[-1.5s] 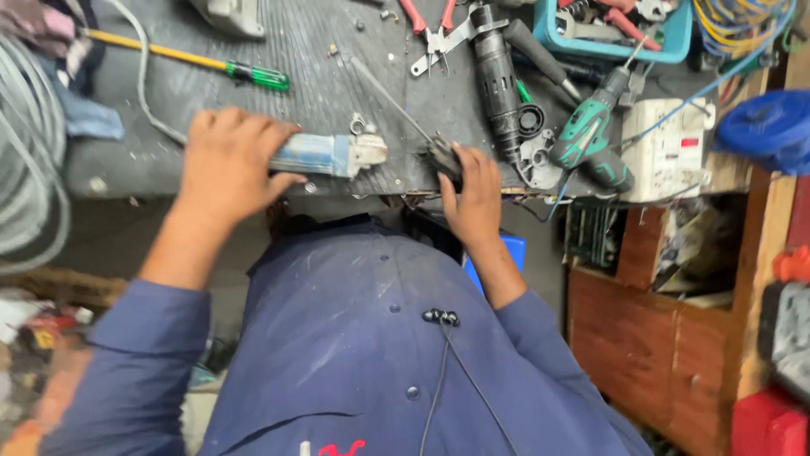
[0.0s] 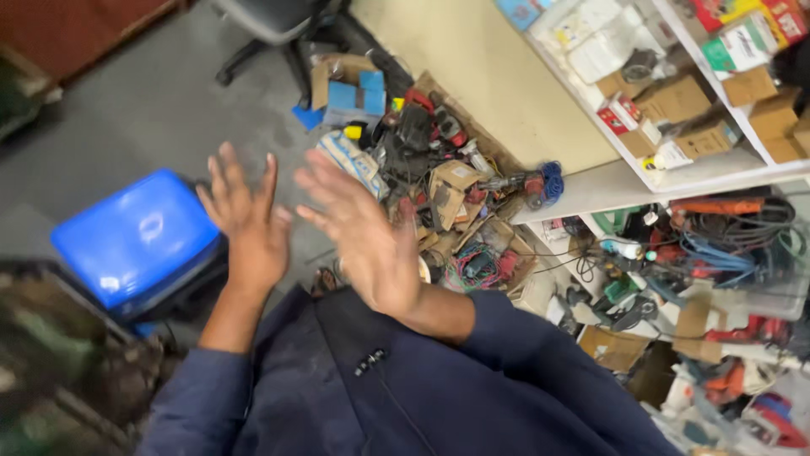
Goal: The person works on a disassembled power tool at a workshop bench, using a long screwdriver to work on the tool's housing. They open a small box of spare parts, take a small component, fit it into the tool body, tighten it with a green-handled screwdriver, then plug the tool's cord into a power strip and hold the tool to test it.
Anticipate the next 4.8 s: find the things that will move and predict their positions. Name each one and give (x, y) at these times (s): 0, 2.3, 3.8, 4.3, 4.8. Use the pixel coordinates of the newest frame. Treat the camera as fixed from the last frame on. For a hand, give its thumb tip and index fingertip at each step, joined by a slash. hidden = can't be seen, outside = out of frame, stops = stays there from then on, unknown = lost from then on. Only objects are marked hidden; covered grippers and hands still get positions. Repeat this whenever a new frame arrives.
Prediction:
right hand: (389, 244)/(324, 190) outside unknown

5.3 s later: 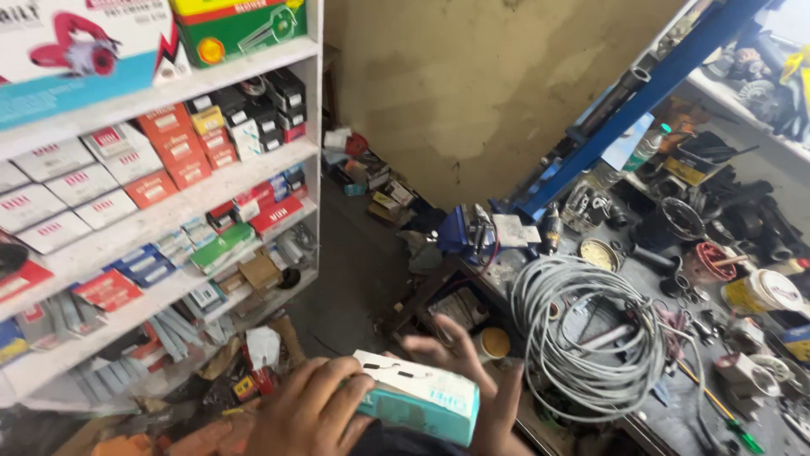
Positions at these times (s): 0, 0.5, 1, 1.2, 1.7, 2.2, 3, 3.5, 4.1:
teal OPEL spare-parts carton: (418, 399) (446, 447) (444, 370) (455, 349) (461, 353) (481, 364) (449, 351) (430, 348) (432, 357)
left hand: (368, 425)/(370, 381) (407, 422)/(419, 403) (438, 399)/(424, 383) (446, 409)/(452, 377) (462, 439)/(445, 428) (462, 418)/(433, 366) (424, 392)/(406, 346) (408, 393)/(394, 362) (396, 401)/(351, 365)
right hand: (492, 357)/(432, 316) (428, 382)/(410, 398) (472, 342)/(438, 343) (482, 327)/(443, 331) (498, 334)/(457, 326) (525, 365)/(492, 338) (436, 395)/(455, 333) (435, 389)/(442, 329) (427, 401)/(439, 342)

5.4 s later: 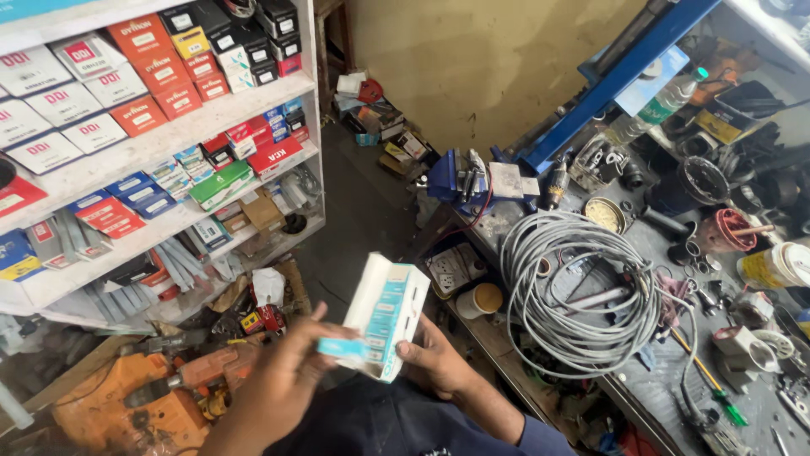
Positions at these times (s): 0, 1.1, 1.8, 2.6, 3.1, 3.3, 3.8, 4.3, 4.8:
teal OPEL spare-parts carton: (390, 317) (343, 304) outside outside hidden hidden hidden hidden hidden
small teal and white parts box: (342, 348) hidden hidden hidden hidden (379, 324) outside outside outside
left hand: (333, 348)/(339, 337) (338, 384)/(325, 333) unknown
right hand: (404, 346)/(385, 307) (352, 300)/(338, 294) (355, 285)/(353, 268) (379, 306)/(378, 293) (403, 351)/(403, 338) (459, 371)/(448, 359) outside outside outside

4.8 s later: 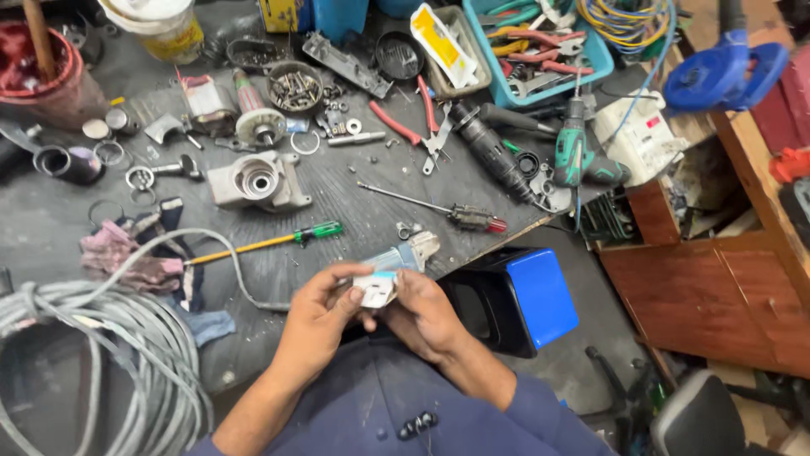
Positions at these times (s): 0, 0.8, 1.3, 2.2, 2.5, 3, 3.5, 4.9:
blue and silver angle grinder: (385, 262) (385, 262) (385, 262) (385, 262) (385, 262) (385, 262) (385, 262) (362, 275)
small teal and white parts box: (376, 289) (387, 241) (388, 216) (378, 201) (382, 198) (430, 159) (431, 171) (431, 171)
small carbon brush with spring: hidden hidden hidden hidden hidden (365, 216) (373, 212) (345, 287)
small carbon brush with spring: hidden hidden hidden hidden hidden (366, 226) hidden (328, 207)
left hand: (365, 293)/(373, 270) (399, 263)/(381, 208) (404, 234)/(384, 200) (358, 196)/(362, 188) (359, 191)/(366, 180) (362, 220)/(357, 191) (355, 216)/(354, 186) (351, 291)/(345, 289)
right hand: (398, 283)/(377, 279) (408, 237)/(401, 227) (413, 227)/(409, 209) (411, 215)/(414, 210) (418, 210)/(424, 207) (403, 197)/(396, 180) (382, 226)/(376, 212) (384, 288)/(379, 267)

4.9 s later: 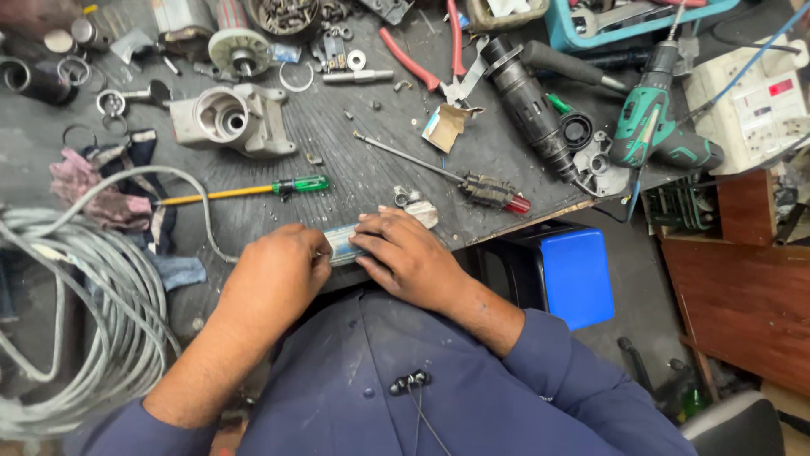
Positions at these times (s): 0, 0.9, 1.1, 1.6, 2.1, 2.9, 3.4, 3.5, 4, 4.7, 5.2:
small black brush cap: hidden hidden hidden hidden hidden hidden (334, 283) (332, 279) (323, 252) stops
left hand: (324, 260)/(319, 257) (323, 269)/(321, 253) (320, 279)/(322, 259) (321, 266)/(318, 252) (323, 268)/(322, 253) (324, 287)/(317, 273) (329, 299)/(323, 287) (325, 292)/(318, 281) (318, 266)/(315, 257) (325, 272)/(323, 256) (325, 264)/(319, 260)
right hand: (361, 263)/(355, 239) (364, 262)/(356, 243) (364, 262)/(356, 243) (364, 262)/(357, 244) (370, 239)/(369, 223) (358, 251)/(358, 240) (344, 290)/(340, 282) (343, 285)/(338, 275) (362, 260)/(354, 239) (357, 268)/(351, 248) (354, 269)/(347, 249)

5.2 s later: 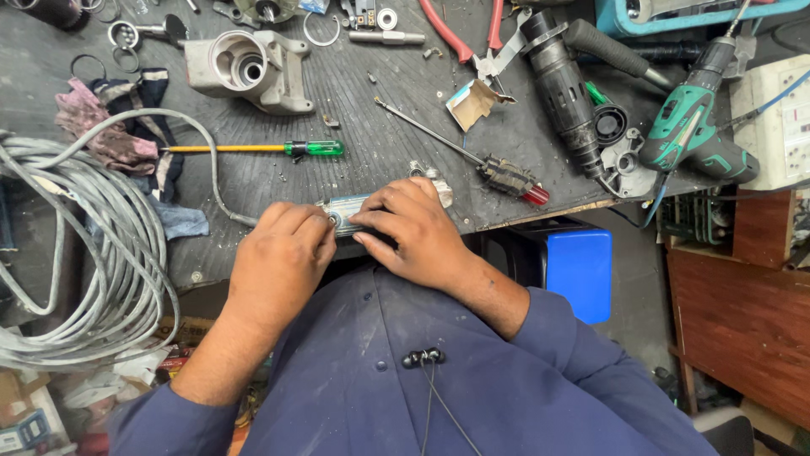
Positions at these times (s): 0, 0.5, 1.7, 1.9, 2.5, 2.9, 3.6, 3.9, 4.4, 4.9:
blue and silver angle grinder: (349, 213) (347, 211) (342, 215) (344, 214) (348, 212) (348, 212) (365, 210) (399, 201) (408, 203) (414, 203)
green-handled yellow-shaft screwdriver: (292, 148) (292, 148) (179, 152) (166, 215) (231, 220) (253, 235) (231, 296) (255, 307) (295, 263) (296, 232)
left hand: (331, 232)/(326, 228) (328, 244)/(330, 228) (237, 165)/(188, 115) (183, 235)/(27, 178) (266, 257)/(155, 217) (282, 326)/(255, 250) (264, 337)/(285, 282) (263, 278)/(311, 289) (323, 259)/(314, 218) (330, 241)/(328, 216)
right hand: (360, 241)/(356, 220) (353, 236)/(350, 218) (333, 231)/(344, 229) (333, 233)/(343, 230) (331, 231)/(342, 229) (332, 231)/(342, 229) (337, 233)/(347, 228) (330, 239)/(336, 217) (324, 240)/(338, 218) (338, 227)/(336, 213)

